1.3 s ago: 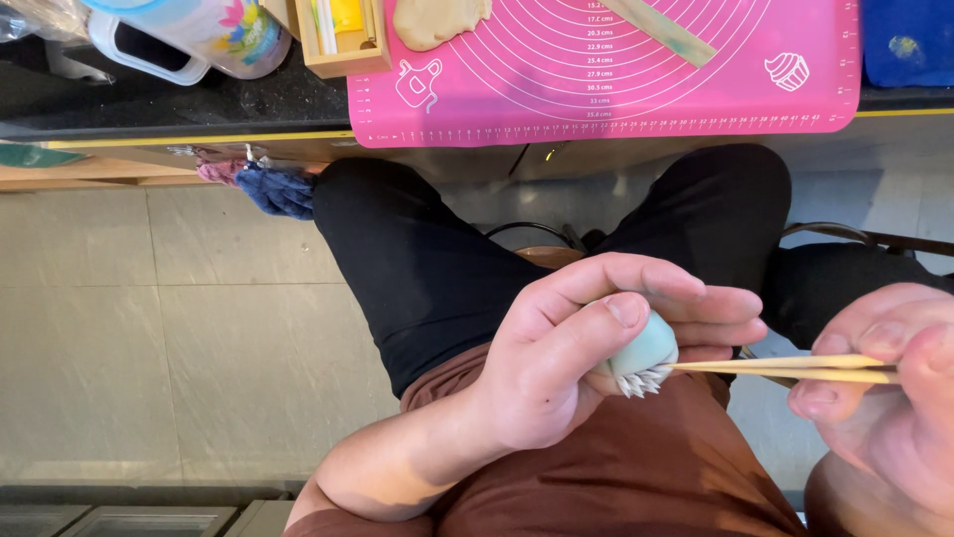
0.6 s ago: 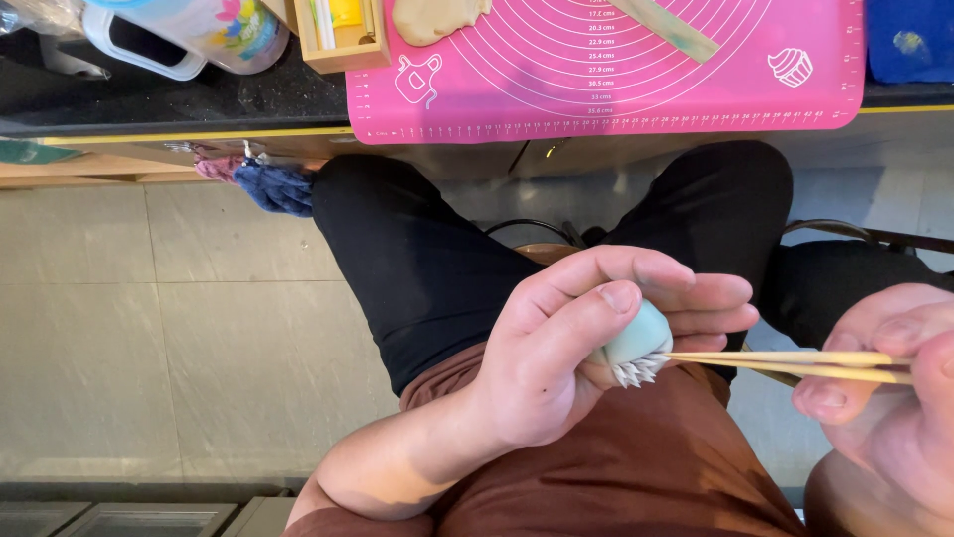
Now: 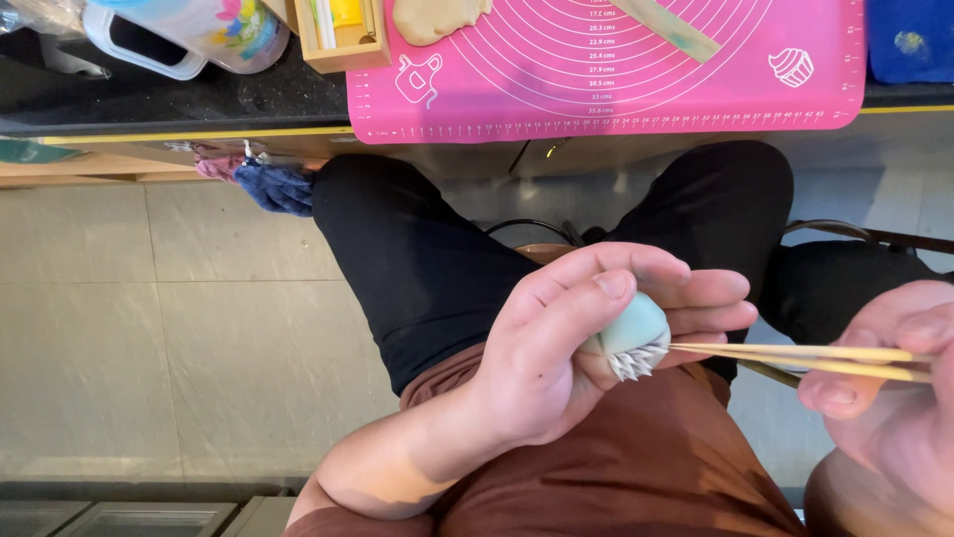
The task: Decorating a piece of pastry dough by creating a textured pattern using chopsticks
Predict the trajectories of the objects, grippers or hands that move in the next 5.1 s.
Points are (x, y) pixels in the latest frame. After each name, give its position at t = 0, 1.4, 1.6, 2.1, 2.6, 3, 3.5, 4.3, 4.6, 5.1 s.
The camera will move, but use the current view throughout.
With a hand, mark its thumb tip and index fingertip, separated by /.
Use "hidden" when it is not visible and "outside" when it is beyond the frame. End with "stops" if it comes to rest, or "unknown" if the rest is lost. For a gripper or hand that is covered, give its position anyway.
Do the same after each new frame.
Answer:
pastel dough ball: (628, 334) (611, 316) (609, 313) (585, 283) (576, 269) (594, 275) (612, 284) (614, 275) stops
pair of wooden chopsticks: (827, 358) (814, 358) (817, 355) (810, 353) (821, 327) (768, 287) (775, 283) (815, 319) (814, 327) (802, 326)
left hand: (630, 284)/(684, 276) (611, 256)/(669, 262) (609, 254)/(667, 260) (555, 212)/(625, 219) (553, 202)/(598, 195) (566, 208)/(617, 201) (588, 217)/(643, 226) (573, 214)/(640, 213) stops
right hand: (940, 344)/(911, 347) (950, 373)/(886, 349) (947, 357)/(892, 346) (942, 360)/(881, 338) (886, 289)/(833, 307) (818, 244)/(774, 268) (827, 233)/(781, 262) (921, 315)/(860, 304) (904, 327)/(847, 311) (893, 327)/(838, 313)

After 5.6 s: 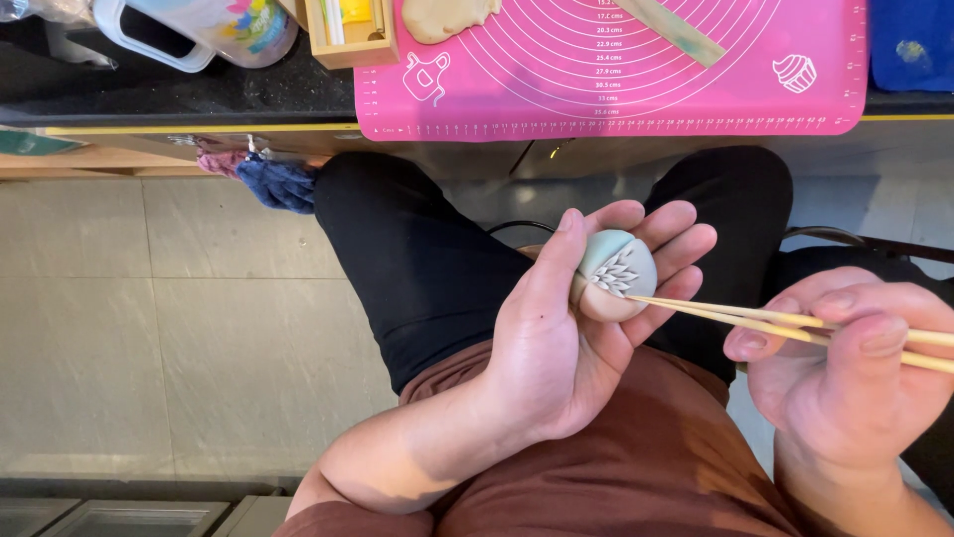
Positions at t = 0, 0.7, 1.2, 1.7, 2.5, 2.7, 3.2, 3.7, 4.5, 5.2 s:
left hand: (573, 214)/(637, 214) (575, 215)/(638, 214) (576, 216)/(637, 216) (566, 218)/(630, 211) (558, 222)/(619, 211) (559, 221)/(619, 210) (560, 222)/(617, 210) (560, 222)/(619, 214) (564, 226)/(625, 221) (571, 234)/(628, 226)
right hand: (884, 323)/(833, 311) (885, 324)/(834, 313) (879, 322)/(834, 309) (894, 318)/(839, 316) (858, 312)/(810, 307) (857, 308)/(805, 306) (854, 307)/(804, 303) (854, 304)/(805, 304) (863, 308)/(812, 307) (862, 313)/(818, 315)

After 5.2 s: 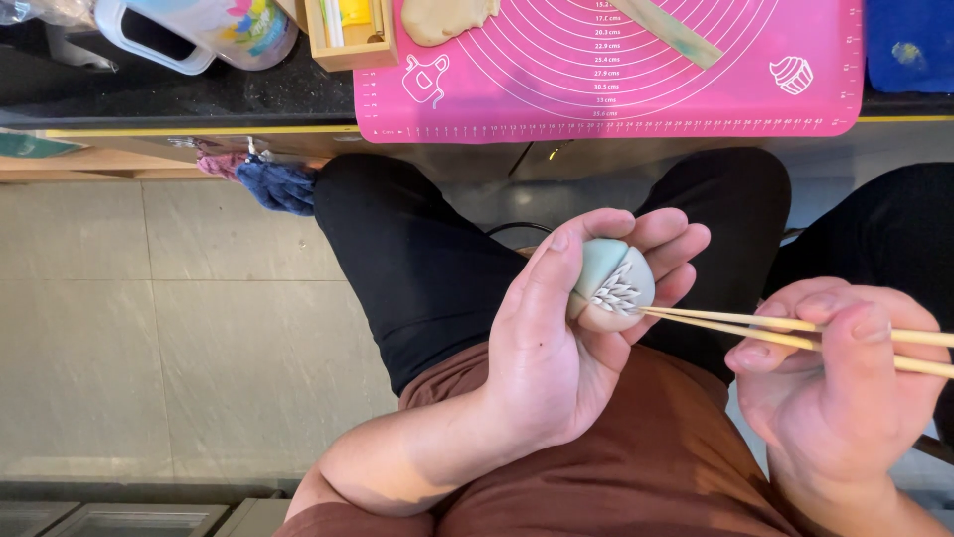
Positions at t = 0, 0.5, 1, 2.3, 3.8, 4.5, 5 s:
pastel dough ball: (613, 285) (615, 287) (615, 289) (577, 299) (600, 263) (598, 286) (594, 279)
pair of wooden chopsticks: (805, 334) (812, 338) (815, 343) outside (942, 169) (802, 339) (808, 327)
left hand: (570, 235)/(626, 227) (575, 238)/(630, 229) (574, 240)/(627, 230) (540, 255)/(583, 243) (576, 206)/(640, 184) (591, 226)/(654, 230) (583, 216)/(646, 221)
right hand: (859, 313)/(816, 315) (867, 312)/(821, 321) (880, 322)/(839, 332) outside outside (937, 369)/(872, 346) (938, 348)/(875, 325)

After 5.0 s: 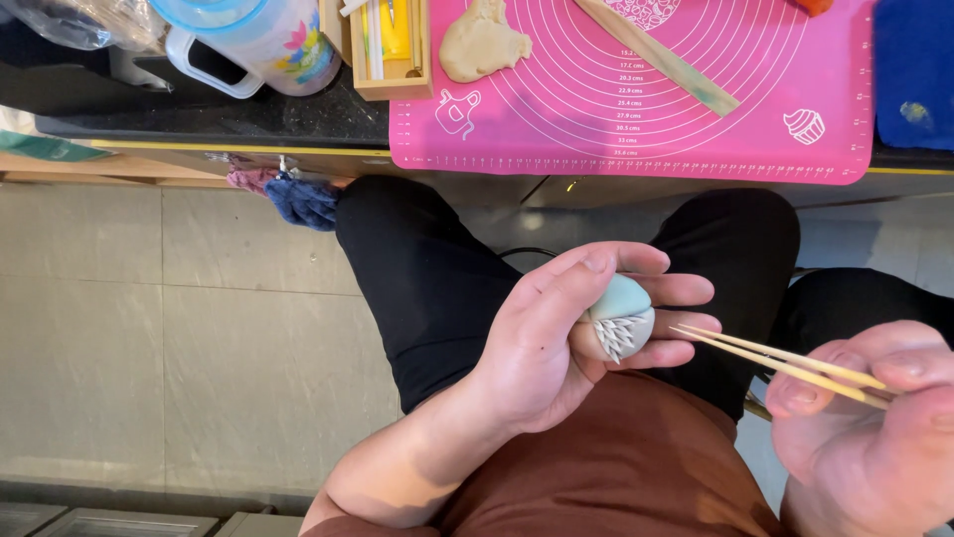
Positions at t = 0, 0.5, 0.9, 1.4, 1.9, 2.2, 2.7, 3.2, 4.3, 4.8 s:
pair of wooden chopsticks: (820, 374) (812, 381) (811, 389) (813, 388) (816, 390) (815, 392) (813, 393) (812, 394) stops
left hand: (607, 258)/(666, 265) (610, 260)/(669, 271) (611, 264)/(672, 275) (612, 262)/(675, 273) (616, 265)/(677, 275) (617, 267)/(676, 277) (616, 269)/(676, 279) stops
right hand: (947, 404)/(886, 377) (930, 403)/(875, 387) (926, 419)/(867, 393) (926, 416)/(864, 391) (932, 417)/(864, 390) (927, 418)/(863, 395) (923, 422)/(857, 395) (922, 420)/(855, 395) (913, 420)/(851, 397) (910, 415)/(849, 392)

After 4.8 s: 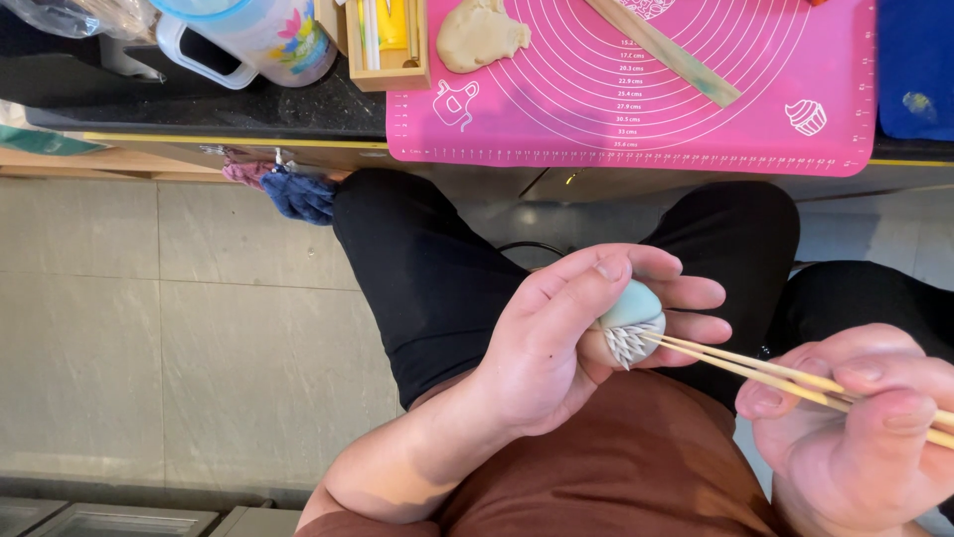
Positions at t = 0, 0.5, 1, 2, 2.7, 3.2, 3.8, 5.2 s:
left hand: (622, 265)/(680, 271) (620, 263)/(678, 273) (618, 265)/(678, 271) (592, 296)/(641, 282) (598, 297)/(648, 283) (597, 300)/(645, 285) (596, 300)/(647, 285) (605, 304)/(656, 289)
right hand: (912, 407)/(850, 384) (913, 403)/(851, 382) (940, 402)/(877, 384) (893, 358)/(836, 360) (887, 357)/(831, 356) (888, 355)/(831, 357) (890, 349)/(833, 352) (895, 356)/(838, 358)

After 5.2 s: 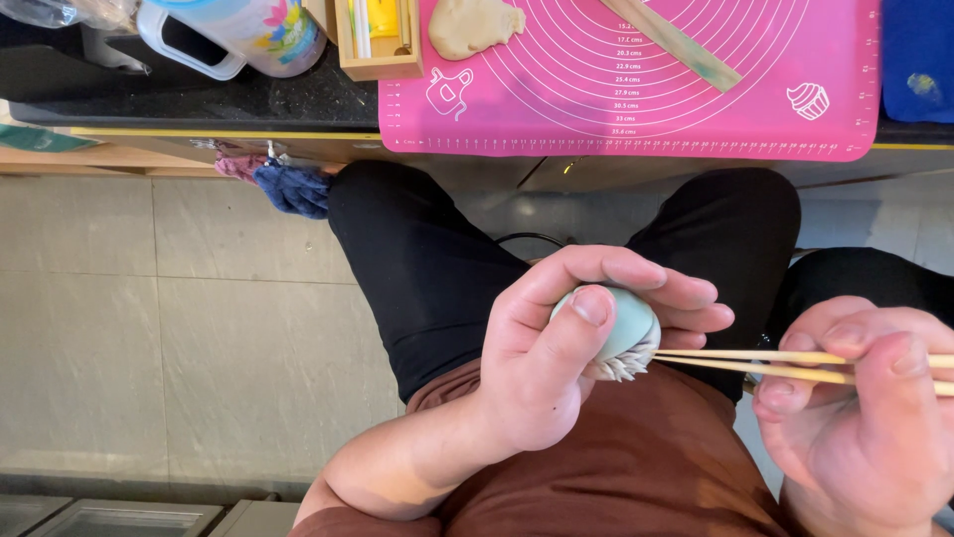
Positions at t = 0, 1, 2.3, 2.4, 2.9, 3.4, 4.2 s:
pastel dough ball: (620, 333) (623, 328) (599, 281) (598, 280) (603, 284) (613, 277) (610, 288)
pair of wooden chopsticks: (812, 365) (816, 370) outside (949, 172) outside (918, 284) (819, 363)
left hand: (602, 300)/(654, 283) (609, 291)/(657, 279) (577, 218)/(631, 229) (578, 217)/(636, 227) (586, 234)/(647, 229) (587, 229)/(638, 221) (580, 238)/(637, 233)
right hand: (899, 348)/(840, 350) (910, 351)/(855, 357) outside outside outside (924, 358)/outside (923, 371)/(866, 357)

